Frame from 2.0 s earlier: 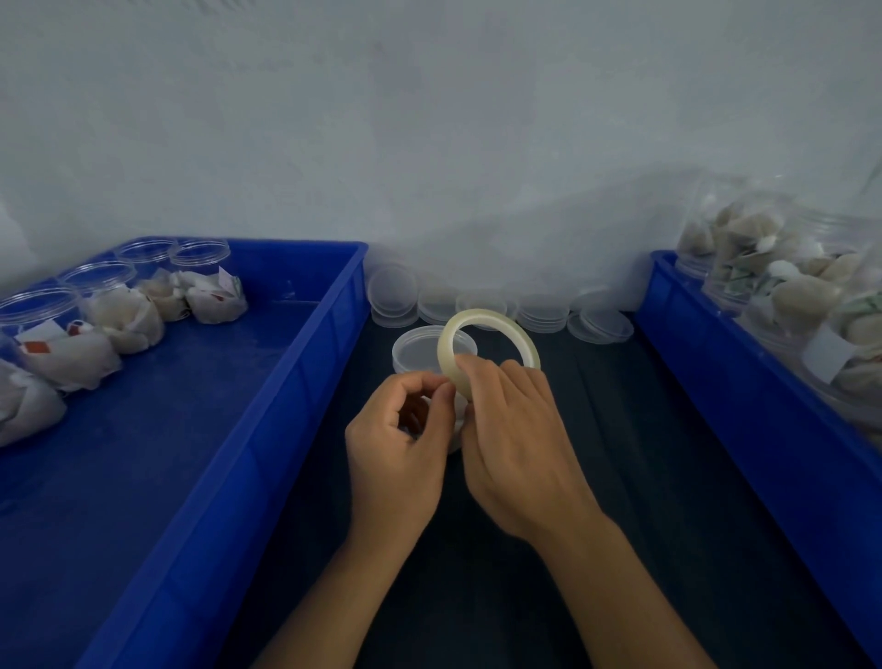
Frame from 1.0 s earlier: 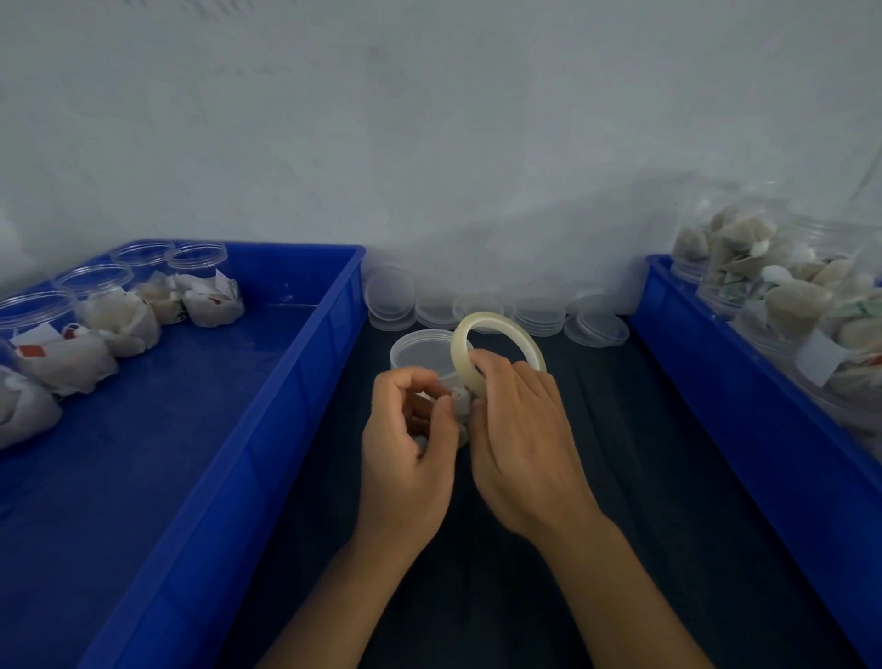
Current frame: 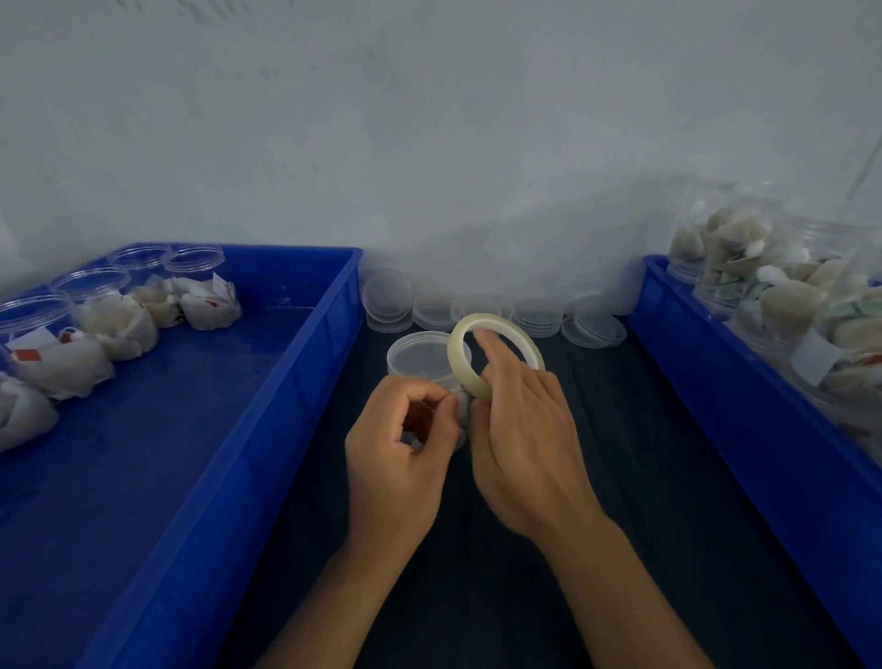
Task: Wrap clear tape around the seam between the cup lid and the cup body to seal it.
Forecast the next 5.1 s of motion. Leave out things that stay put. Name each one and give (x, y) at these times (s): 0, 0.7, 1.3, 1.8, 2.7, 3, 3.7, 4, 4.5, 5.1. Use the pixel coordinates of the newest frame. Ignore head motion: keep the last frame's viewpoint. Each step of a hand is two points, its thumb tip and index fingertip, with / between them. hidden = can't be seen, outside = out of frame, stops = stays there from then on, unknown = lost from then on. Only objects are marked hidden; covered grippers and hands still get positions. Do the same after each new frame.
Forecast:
clear lidded cup of tea bags: (427, 388) (427, 388) (427, 388) (427, 388) (420, 396) (404, 399) (403, 418) (404, 420) (410, 424) (411, 425)
left hand: (452, 396)/(448, 400) (455, 395)/(451, 399) (441, 401)/(437, 404) (435, 393)/(434, 398) (434, 389)/(403, 357) (414, 384)/(378, 349) (427, 378)/(384, 355) (420, 376)/(378, 356) (425, 383)/(391, 361) (437, 383)/(399, 363)
right hand: (474, 396)/(476, 337) (484, 395)/(465, 381) (467, 392)/(473, 406) (457, 394)/(463, 378) (454, 390)/(457, 392) (440, 390)/(446, 387) (474, 389)/(464, 360) (474, 384)/(471, 365) (469, 391)/(463, 364) (463, 393)/(452, 362)

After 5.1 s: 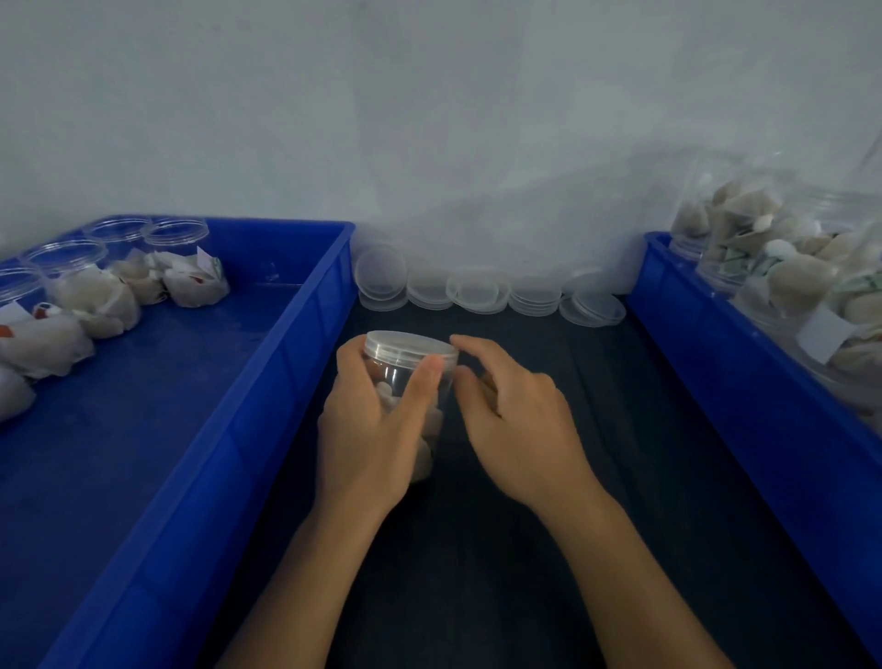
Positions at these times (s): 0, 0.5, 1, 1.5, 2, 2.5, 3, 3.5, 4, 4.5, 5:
clear lidded cup of tea bags: (407, 403) (413, 420) (419, 427) (405, 413) (407, 419) (416, 428) (408, 416) (410, 406) (412, 417) (420, 421) (398, 413)
left hand: (434, 358)/(393, 339) (416, 357)/(408, 359) (402, 353)/(413, 374) (429, 356)/(390, 343) (423, 360)/(382, 348) (413, 359)/(389, 349) (416, 355)/(378, 360) (441, 374)/(390, 338) (429, 372)/(391, 342) (430, 374)/(404, 351) (424, 368)/(388, 350)
right hand: (460, 370)/(449, 338) (477, 369)/(460, 343) (473, 373)/(449, 349) (460, 371)/(442, 361) (471, 370)/(453, 346) (468, 376)/(445, 348) (457, 374)/(441, 354) (480, 379)/(451, 354) (476, 377)/(456, 359) (468, 377)/(455, 358) (467, 381)/(442, 352)

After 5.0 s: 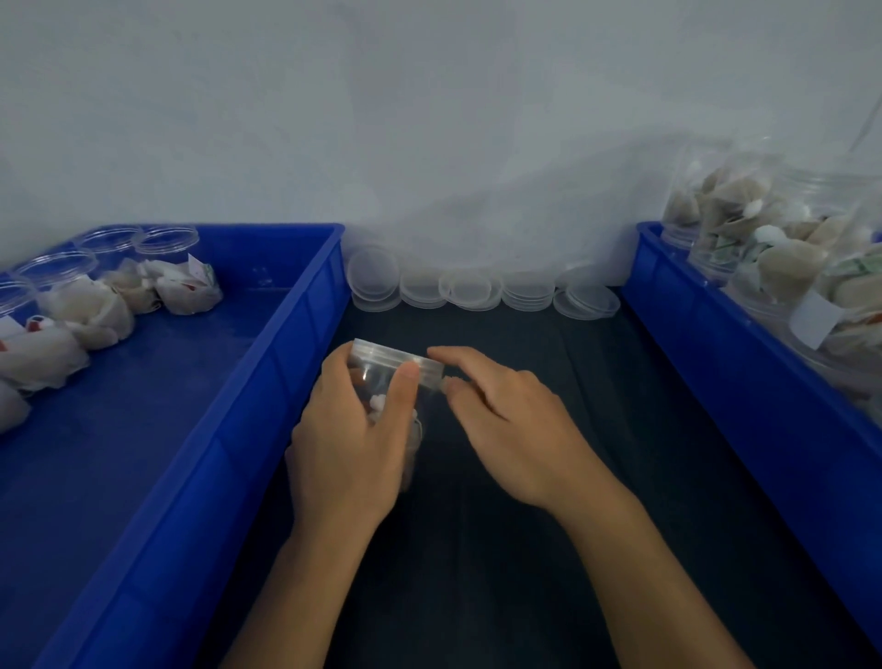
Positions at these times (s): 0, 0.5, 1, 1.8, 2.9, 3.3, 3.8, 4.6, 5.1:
clear lidded cup of tea bags: (387, 414) (399, 424) (388, 413) (388, 409) (408, 423) (401, 419) (402, 424) stops
left hand: (411, 368)/(376, 351) (403, 366)/(392, 360) (407, 367)/(360, 348) (431, 361)/(378, 348) (430, 370)/(368, 334) (417, 361)/(355, 315) (407, 367)/(371, 322) (409, 371)/(368, 323) (404, 370)/(375, 327)
right hand: (456, 379)/(430, 351) (454, 374)/(436, 350) (445, 372)/(435, 353) (462, 376)/(439, 351) (446, 376)/(430, 352) (449, 379)/(426, 340) (463, 381)/(442, 358) (445, 381)/(431, 370) (464, 381)/(443, 353)

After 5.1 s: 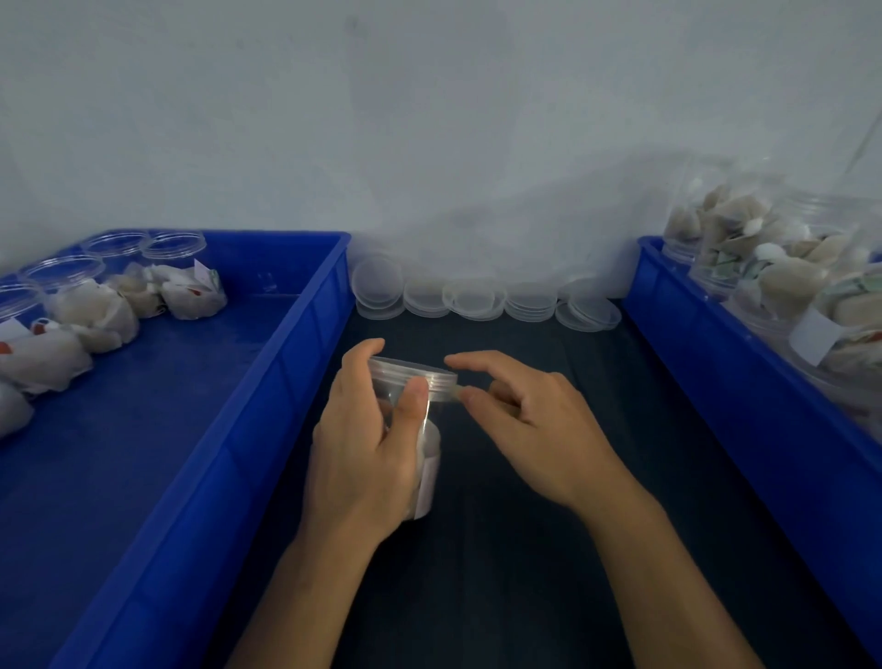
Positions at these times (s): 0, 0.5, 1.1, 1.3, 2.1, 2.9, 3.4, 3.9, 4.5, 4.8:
clear lidded cup of tea bags: (407, 437) (409, 444) (401, 428) (396, 430) (410, 441) (392, 417) (405, 435) (408, 442) (396, 433) (401, 436)
roll of clear tape: (496, 404) (501, 412) (496, 408) (481, 423) (496, 415) (467, 404) hidden hidden hidden hidden
left hand: (413, 380)/(384, 336) (407, 384)/(395, 347) (441, 392)/(387, 333) (420, 381)/(373, 335) (428, 395)/(392, 341) (436, 377)/(392, 364) (428, 380)/(399, 363) (413, 378)/(407, 372) (418, 375)/(373, 357) (417, 383)/(383, 363)
right hand: (471, 391)/(451, 363) (461, 396)/(448, 369) (454, 394)/(441, 363) (466, 395)/(437, 351) (464, 399)/(443, 360) (466, 399)/(438, 365) (465, 390)/(447, 360) (455, 395)/(436, 373) (466, 387)/(442, 354) (463, 386)/(447, 362)

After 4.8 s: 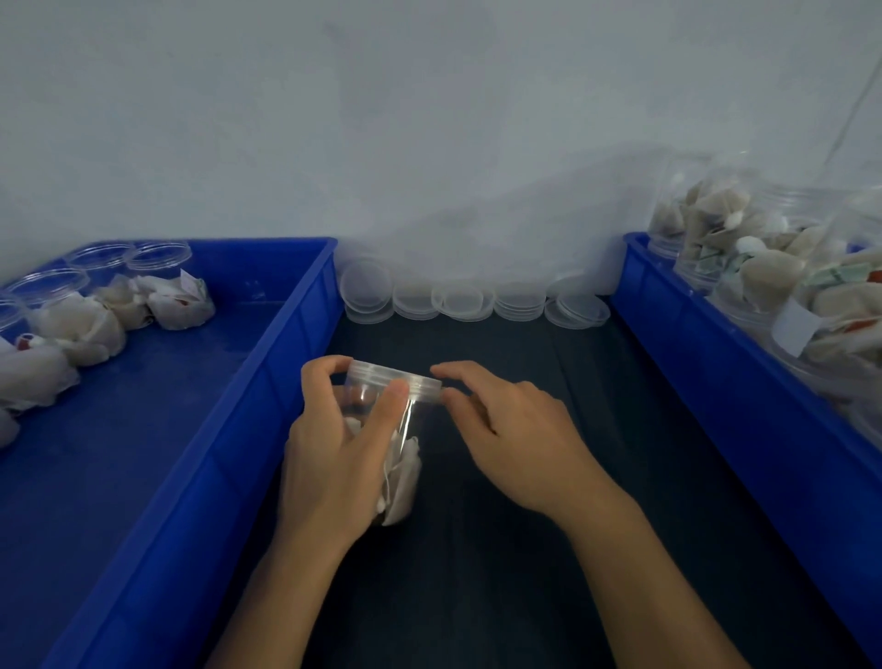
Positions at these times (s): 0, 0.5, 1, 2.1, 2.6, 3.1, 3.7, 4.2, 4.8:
clear lidded cup of tea bags: (386, 441) (392, 442) (381, 438) (397, 442) (390, 443) (390, 447) (398, 425) (393, 423) (391, 447)
roll of clear tape: hidden (479, 413) hidden (467, 395) (476, 406) (474, 410) (466, 401) (460, 394) (483, 405)
left hand: (400, 387)/(366, 369) (399, 391)/(378, 368) (418, 388)/(368, 357) (416, 389)/(349, 341) (401, 382)/(362, 335) (418, 396)/(361, 332) (457, 404)/(361, 329) (450, 399)/(365, 336) (415, 388)/(381, 358)
right hand: (448, 389)/(432, 365) (446, 395)/(431, 373) (451, 393)/(421, 368) (442, 386)/(433, 369) (445, 388)/(434, 352) (435, 394)/(451, 373) (452, 396)/(473, 438) (452, 391)/(478, 436) (453, 393)/(484, 439)

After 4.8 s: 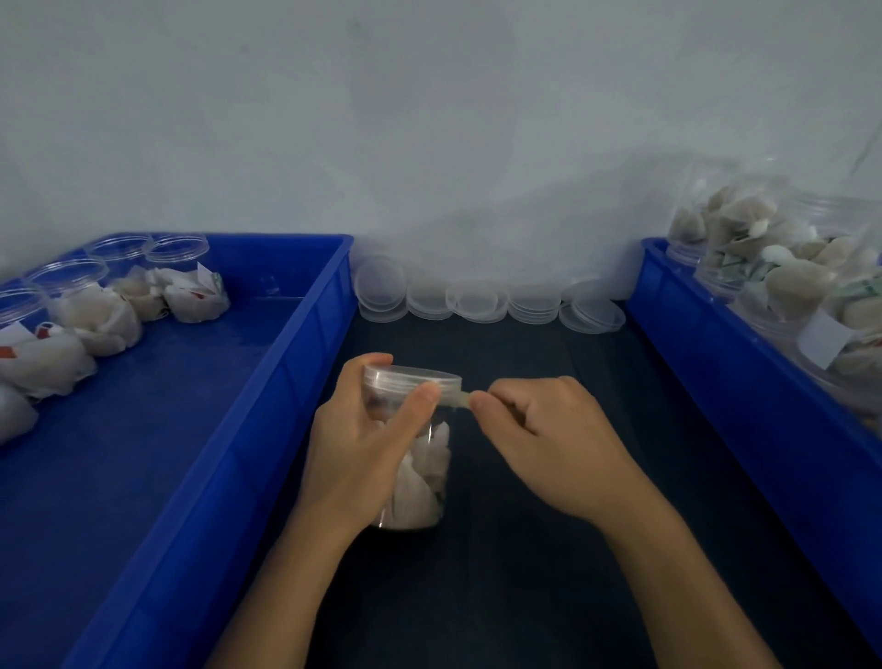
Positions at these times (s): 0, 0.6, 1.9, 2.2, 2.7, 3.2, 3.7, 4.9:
clear lidded cup of tea bags: (409, 447) (434, 448) (423, 440) (421, 441) (422, 443) (424, 445) (428, 446) (436, 453)
roll of clear tape: (504, 408) (539, 373) (495, 441) stops
left hand: (436, 389)/(399, 358) (399, 368)/(467, 405) (402, 368)/(388, 349) (406, 368)/(383, 350) (407, 373)/(387, 352) (412, 374)/(392, 350) (428, 376)/(394, 352) (433, 386)/(414, 365)
right hand: (474, 395)/(503, 442) (546, 365)/(559, 411) (451, 385)/(456, 387) (450, 389)/(454, 392) (447, 400)/(455, 393) (455, 404)/(455, 386) (459, 401)/(464, 389) (456, 393)/(462, 377)

